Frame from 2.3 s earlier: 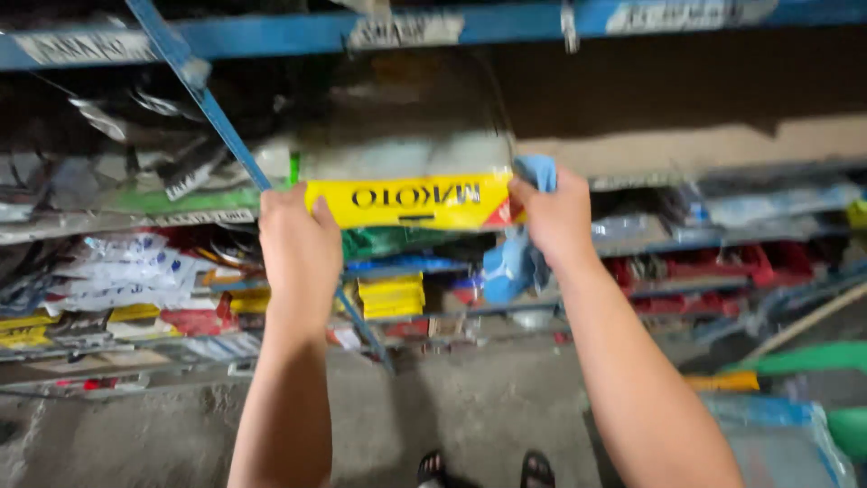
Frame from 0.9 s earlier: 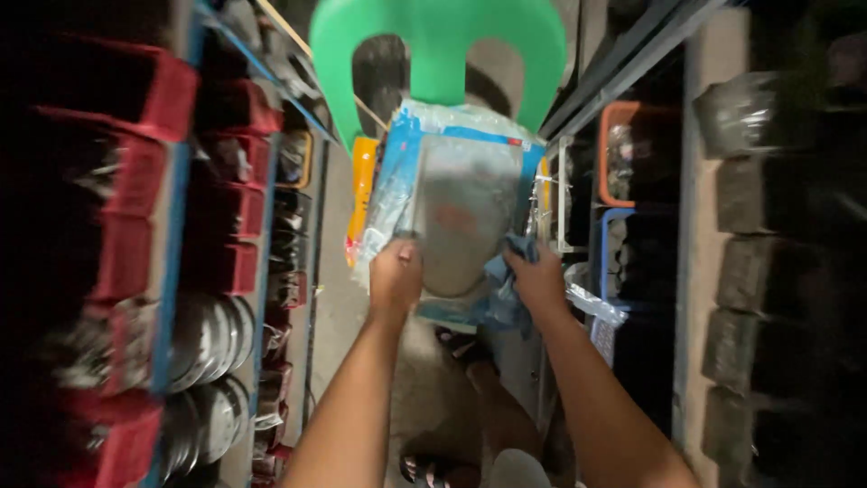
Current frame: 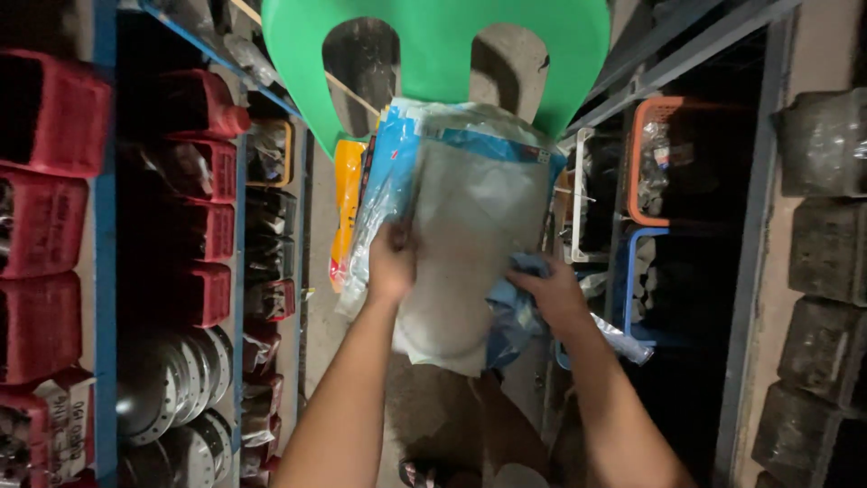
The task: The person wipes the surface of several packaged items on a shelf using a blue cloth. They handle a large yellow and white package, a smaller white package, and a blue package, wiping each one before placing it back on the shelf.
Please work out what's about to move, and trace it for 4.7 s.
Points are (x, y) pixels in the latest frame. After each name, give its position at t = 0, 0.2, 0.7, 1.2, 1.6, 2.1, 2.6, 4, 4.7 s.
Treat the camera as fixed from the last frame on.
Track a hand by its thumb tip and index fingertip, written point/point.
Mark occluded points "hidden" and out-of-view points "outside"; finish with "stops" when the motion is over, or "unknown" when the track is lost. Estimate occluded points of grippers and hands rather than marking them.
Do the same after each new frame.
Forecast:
blue cloth: (515, 309) (530, 328) (412, 471) outside outside outside outside outside outside
translucent white plastic package: (467, 255) (486, 270) (302, 347) outside outside outside outside outside outside
left hand: (408, 238)/(406, 229) (429, 260)/(415, 232) (341, 451)/(353, 407) outside outside outside outside outside outside
right hand: (510, 273)/(519, 260) (514, 303)/(525, 292) (442, 440)/(465, 337) outside unknown

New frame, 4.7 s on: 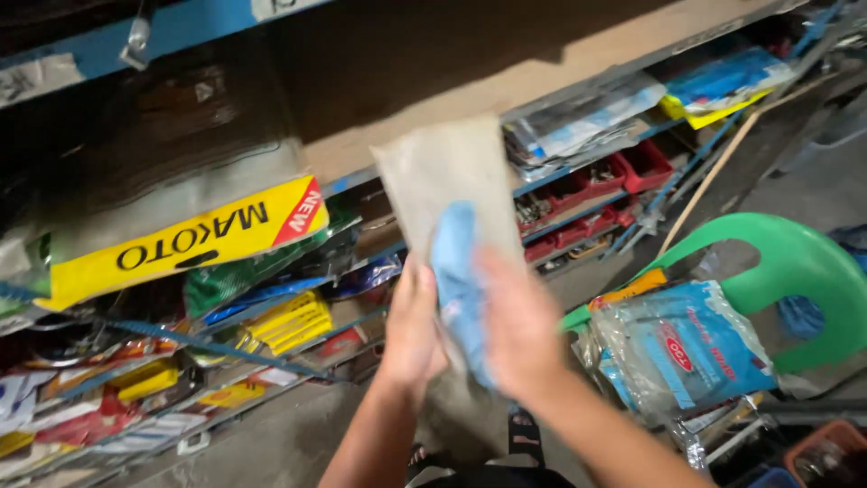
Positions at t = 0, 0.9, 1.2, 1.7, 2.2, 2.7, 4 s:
blue cloth: (461, 278) (413, 204) (444, 225) (399, 288) (526, 234) (443, 241) (515, 255)
translucent white plastic package: (454, 230) (465, 298) (442, 294) (491, 254) (424, 330) (429, 329) (475, 287)
left hand: (425, 270)/(440, 244) (442, 297)/(417, 240) (440, 322)/(417, 223) (426, 343)/(450, 292) (369, 364)/(397, 302) (400, 351)/(376, 247) (405, 277)/(409, 254)
right hand: (471, 302)/(479, 257) (421, 242)/(416, 196) (466, 209)/(436, 175) (405, 304)/(428, 284) (542, 191)/(551, 214) (469, 277)/(437, 254) (522, 265)/(519, 252)

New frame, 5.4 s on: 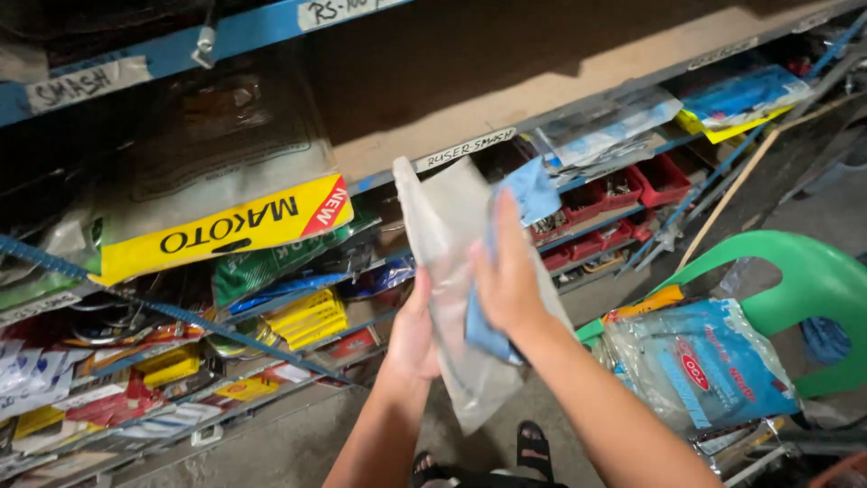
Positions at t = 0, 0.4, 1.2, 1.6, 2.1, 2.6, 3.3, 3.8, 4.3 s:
blue cloth: (522, 217) (461, 261) (461, 252) (453, 217) (452, 233) (453, 292) (408, 323) (413, 340) (432, 343)
translucent white plastic package: (467, 285) (483, 281) (459, 279) (481, 277) (464, 313) (445, 319) (468, 280) (476, 324) (455, 336)
left hand: (412, 261)/(478, 256) (407, 263)/(445, 250) (402, 255)/(454, 250) (414, 268)/(437, 258) (424, 321)/(419, 260) (427, 322)/(432, 252) (433, 316)/(434, 252) (428, 316)/(437, 255) (434, 328)/(459, 286)
right hand: (475, 245)/(497, 195) (420, 329)/(421, 274) (445, 250)/(461, 198) (416, 275)/(419, 220) (435, 278)/(424, 249) (445, 251)/(459, 214) (413, 315)/(374, 278) (400, 295)/(388, 253) (408, 296)/(419, 291)

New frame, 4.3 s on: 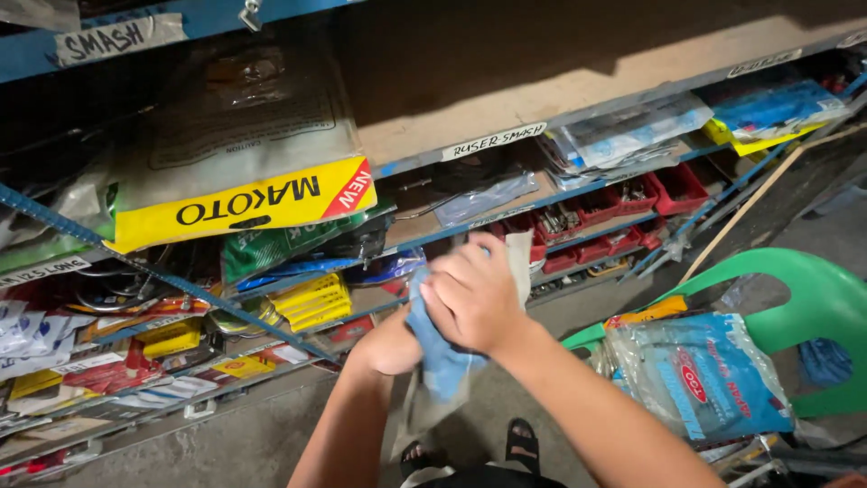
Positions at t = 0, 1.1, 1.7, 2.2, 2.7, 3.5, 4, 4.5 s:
blue cloth: (438, 339) (513, 321) (474, 277) (477, 297) (467, 279) (548, 278) (459, 319) (423, 319)
translucent white plastic package: (461, 332) (418, 345) (429, 340) (435, 317) (428, 321) (435, 269) (438, 242) (454, 248)
left hand: (439, 323)/(466, 283) (404, 332)/(411, 307) (387, 322)/(382, 280) (460, 308)/(451, 256) (453, 281)/(466, 276) (398, 256)/(331, 222) (407, 272)/(441, 269) (414, 270)/(453, 264)
right hand: (415, 290)/(426, 286) (481, 289)/(522, 275) (448, 297)/(457, 269) (450, 305)/(464, 275) (432, 316)/(455, 301) (512, 322)/(519, 290) (453, 365)/(480, 280) (404, 388)/(422, 308)

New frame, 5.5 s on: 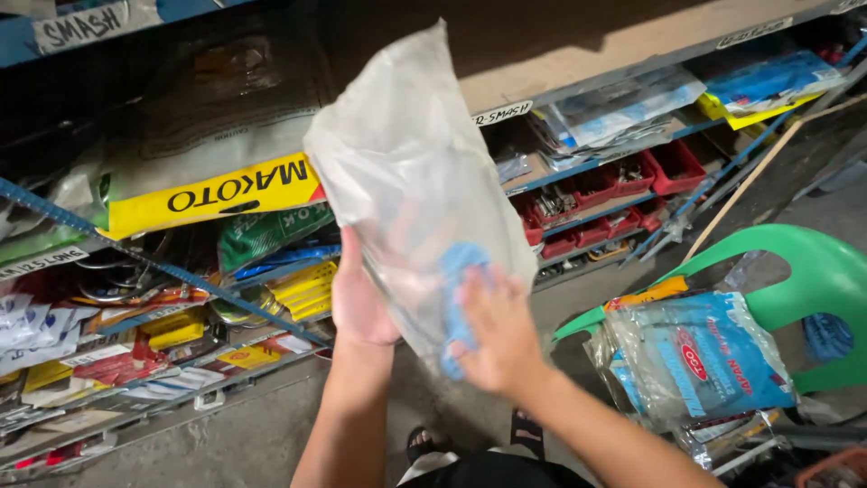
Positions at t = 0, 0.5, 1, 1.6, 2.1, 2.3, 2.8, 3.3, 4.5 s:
blue cloth: (461, 291) (420, 302) (532, 308) (458, 261) (424, 272) (433, 213) (419, 269) (479, 226) (542, 222)
translucent white plastic package: (417, 203) (418, 228) (468, 231) (487, 214) (464, 223) (474, 235) (435, 184) (500, 242) (464, 263)
left hand: (346, 229)/(406, 198) (348, 231)/(408, 195) (424, 242)/(384, 207) (434, 250)/(439, 228) (393, 233)/(418, 251) (408, 229)/(449, 232) (360, 239)/(412, 233) (454, 276)/(464, 261) (451, 299)/(447, 220)
right hand: (450, 342)/(463, 285) (407, 371)/(414, 315) (519, 319)/(534, 252) (428, 335)/(434, 271) (418, 339)/(412, 288) (430, 264)/(422, 208) (434, 320)/(429, 268) (452, 299)/(458, 245) (547, 241)/(548, 204)

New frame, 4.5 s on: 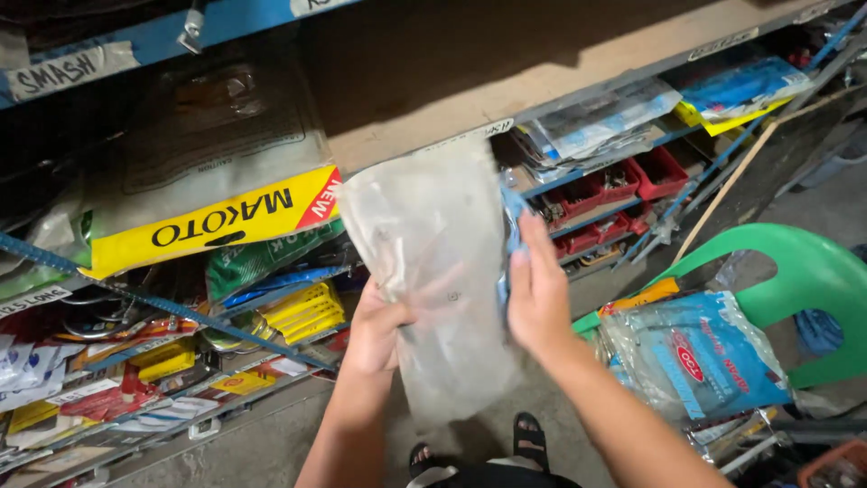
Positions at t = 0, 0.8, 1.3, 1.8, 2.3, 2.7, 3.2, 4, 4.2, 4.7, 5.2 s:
blue cloth: (512, 230) (548, 256) (508, 300) (486, 292) (471, 333) (460, 303) (441, 277) (443, 295) (443, 269) (447, 254) (441, 336)
translucent white plastic package: (436, 278) (433, 225) (418, 213) (470, 238) (450, 248) (452, 244) (455, 255) (469, 242) (479, 253) (473, 280) (465, 278)
left hand: (425, 316)/(417, 235) (420, 286)/(434, 267) (377, 274)/(424, 254) (435, 295)/(469, 278) (408, 282)/(441, 299) (404, 267)/(429, 292) (409, 288)/(440, 262) (399, 307)/(458, 286) (449, 314)/(468, 273) (432, 317)/(433, 265) (417, 329)/(417, 299)
right hand: (518, 250)/(517, 212) (527, 294)/(544, 262) (478, 351)/(476, 311) (444, 352)/(445, 290) (433, 398)/(426, 341) (412, 364)/(417, 302) (419, 347)/(418, 283) (429, 353)/(424, 306) (435, 316)/(427, 268) (431, 319)/(424, 269) (480, 374)/(463, 332)

